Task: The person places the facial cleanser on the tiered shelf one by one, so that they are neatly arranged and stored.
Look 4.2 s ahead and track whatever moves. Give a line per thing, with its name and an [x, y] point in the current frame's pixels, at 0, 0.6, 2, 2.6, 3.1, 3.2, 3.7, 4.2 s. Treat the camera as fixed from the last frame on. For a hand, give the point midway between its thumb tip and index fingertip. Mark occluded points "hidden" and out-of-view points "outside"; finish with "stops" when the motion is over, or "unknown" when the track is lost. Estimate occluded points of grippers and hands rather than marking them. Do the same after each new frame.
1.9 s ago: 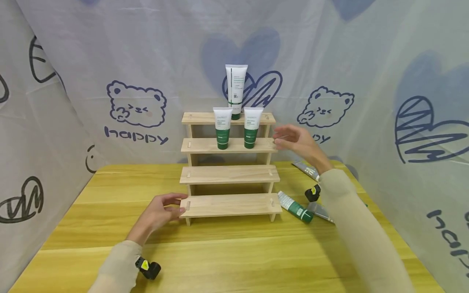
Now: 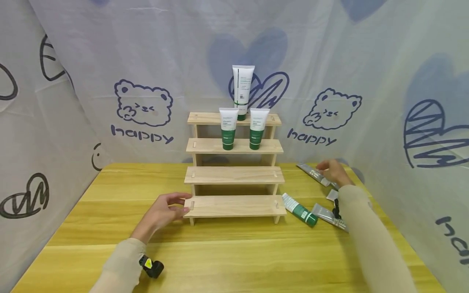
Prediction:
gray tube with white cap: [314, 174] [311, 174] [309, 159] [305, 153] [303, 148] [303, 147] [303, 144] [302, 143]
right hand: [313, 169] [310, 174] [309, 166] [307, 161] [304, 156] [303, 156] [303, 153] [301, 152]

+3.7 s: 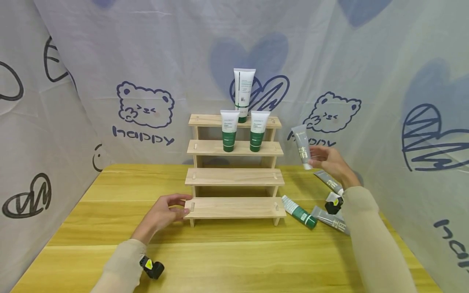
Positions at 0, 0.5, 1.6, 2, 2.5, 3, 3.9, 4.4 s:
gray tube with white cap: [303, 146] [302, 145] [292, 146] [283, 147] [264, 151] [244, 155] [222, 158] [214, 160]
right hand: [302, 155] [301, 154] [289, 155] [280, 157] [262, 161] [244, 164] [223, 167] [216, 167]

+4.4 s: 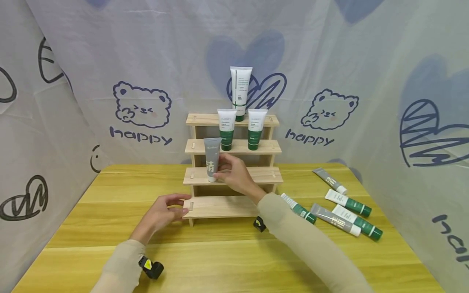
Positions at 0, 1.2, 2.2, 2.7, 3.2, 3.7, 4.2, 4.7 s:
right hand: [214, 166] [212, 166] [239, 160] [283, 157] [314, 169] [331, 177] [331, 183] [328, 183]

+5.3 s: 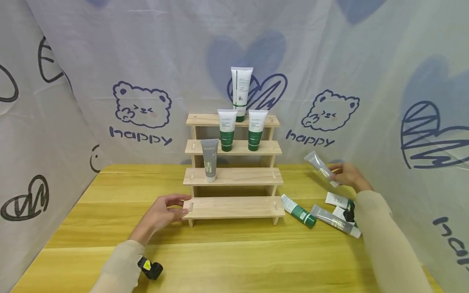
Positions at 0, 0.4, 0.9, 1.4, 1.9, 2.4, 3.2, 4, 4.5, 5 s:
gray tube with white cap: [322, 168] [318, 161] [310, 156] [300, 153] [289, 152] [276, 152] [255, 154] [246, 158] stops
right hand: [322, 172] [318, 167] [309, 164] [299, 161] [288, 160] [276, 160] [254, 162] [245, 164] stops

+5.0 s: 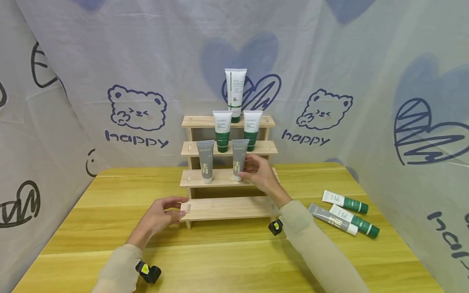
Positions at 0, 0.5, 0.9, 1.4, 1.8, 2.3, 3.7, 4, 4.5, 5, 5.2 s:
right hand: [238, 165] [237, 165] [236, 165] [235, 165] [235, 166] [235, 166] [258, 164] [275, 167] [298, 180] [313, 193] [319, 199]

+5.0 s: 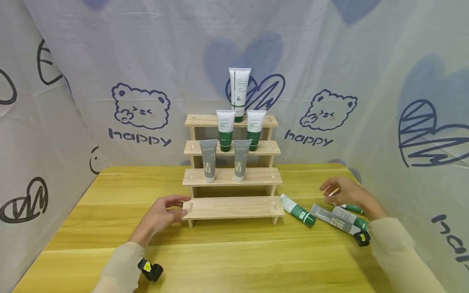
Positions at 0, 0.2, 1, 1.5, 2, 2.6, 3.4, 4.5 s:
gray tube with white cap: [335, 220] [335, 220] [335, 220] [335, 220] [334, 222] [334, 222] [333, 218] [305, 183]
right hand: [316, 194] [322, 200] [332, 211] [332, 214] [331, 215] [331, 216] [331, 213] [303, 184]

